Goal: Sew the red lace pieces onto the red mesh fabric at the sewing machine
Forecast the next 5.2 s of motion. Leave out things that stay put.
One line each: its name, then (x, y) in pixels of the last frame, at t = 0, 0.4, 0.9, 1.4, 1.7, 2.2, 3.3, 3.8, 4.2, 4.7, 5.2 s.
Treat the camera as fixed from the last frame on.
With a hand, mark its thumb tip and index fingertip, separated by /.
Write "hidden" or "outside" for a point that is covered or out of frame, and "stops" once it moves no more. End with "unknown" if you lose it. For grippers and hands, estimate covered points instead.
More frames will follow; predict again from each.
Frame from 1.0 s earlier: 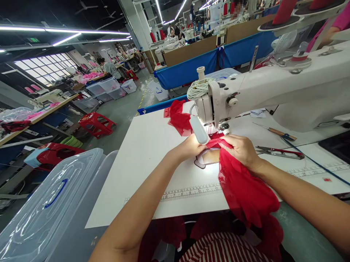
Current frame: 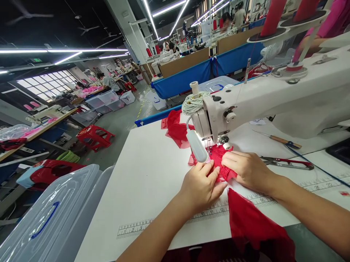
red lace and mesh piece: (218, 162) (215, 161) (216, 160) (215, 159) (214, 159) (215, 156) (215, 153) (215, 155) (214, 156) (215, 157) (213, 154)
left hand: (227, 183)/(219, 171) (231, 196)/(220, 169) (227, 187)/(215, 166) (229, 193)/(214, 163) (227, 191)/(213, 162) (208, 165)/(212, 170) (211, 163)/(213, 167) (206, 168)/(213, 173) (207, 166)/(211, 174) (209, 176)/(214, 178) (224, 181)/(218, 165)
right hand: (235, 166)/(229, 171) (237, 168)/(232, 170) (236, 163)/(229, 167) (238, 163)/(226, 164) (237, 162)/(226, 163) (223, 164)/(218, 158) (220, 162)/(217, 162) (229, 163)/(224, 166) stops

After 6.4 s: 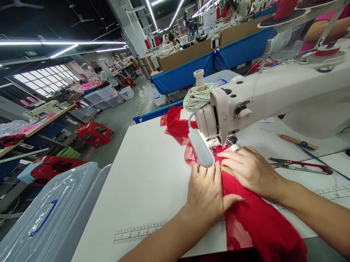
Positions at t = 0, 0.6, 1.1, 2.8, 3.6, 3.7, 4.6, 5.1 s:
red lace and mesh piece: (192, 152) (192, 152) (192, 152) (184, 140) stops
red lace and mesh piece: (257, 217) (256, 213) (256, 210) (230, 185) (237, 193) (249, 207) (260, 216) (252, 205)
red lace and mesh piece: (176, 125) (176, 125) (176, 125) hidden (172, 115) stops
left hand: (251, 200)/(221, 163) (246, 191)/(220, 160) (246, 195)/(218, 163) unknown
right hand: (232, 163)/(220, 163) (231, 161)/(222, 165) (235, 159)/(221, 161) (236, 151)/(223, 155) (234, 149)/(222, 151) (239, 151)/(230, 155) (265, 193)/(258, 188) (256, 190)/(248, 183)

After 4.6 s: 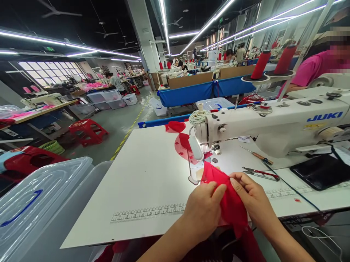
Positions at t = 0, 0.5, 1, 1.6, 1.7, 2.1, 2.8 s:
red lace and mesh piece: (227, 195) (221, 185) (216, 175) (219, 184) (221, 186) (225, 189) (216, 195)
left hand: (211, 194)/(216, 194) (222, 206)/(225, 209) unknown
right hand: (230, 178)/(230, 181) (224, 174)/(221, 172) (218, 187)/(216, 185) unknown

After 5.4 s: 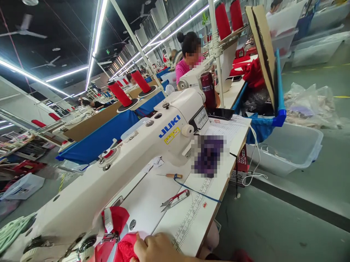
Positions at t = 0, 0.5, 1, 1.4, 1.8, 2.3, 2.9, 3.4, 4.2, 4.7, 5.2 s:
red lace and mesh piece: hidden (128, 256) outside outside outside outside outside outside outside outside outside

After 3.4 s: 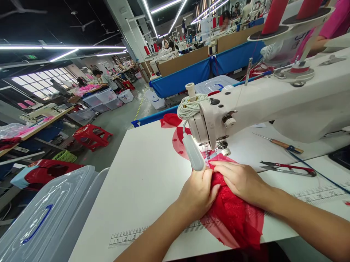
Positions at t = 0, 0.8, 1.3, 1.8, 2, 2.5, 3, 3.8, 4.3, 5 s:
red lace and mesh piece: (232, 207) (232, 205) (232, 205) (233, 204) (233, 205) (232, 204) (231, 200) (233, 198) (232, 194) (231, 195)
left hand: (217, 183)/(216, 179) (224, 188)/(214, 167) (225, 188)/(214, 164) (222, 186)/(213, 163) (223, 185)/(213, 162) (222, 185)/(212, 162) (223, 191)/(212, 181) (230, 205)/(216, 170) (225, 193)/(213, 164) (225, 194)/(216, 170)
right hand: (227, 173)/(211, 169) (226, 172)/(214, 169) (226, 170)/(214, 166) (221, 170)/(213, 163) (220, 170)/(213, 163) (221, 168)/(213, 163) (231, 173)/(215, 171) (226, 168)/(221, 172) (222, 164)/(217, 163) (227, 172)/(223, 177)

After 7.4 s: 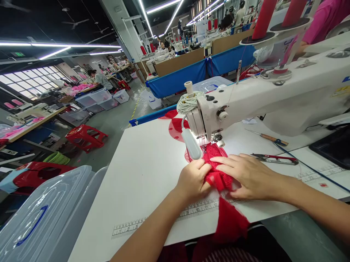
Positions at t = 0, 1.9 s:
red lace and mesh piece: (217, 167) (217, 151)
left hand: (213, 173)/(209, 176) (214, 161)/(206, 159)
right hand: (229, 182)/(218, 171) (220, 149)/(226, 158)

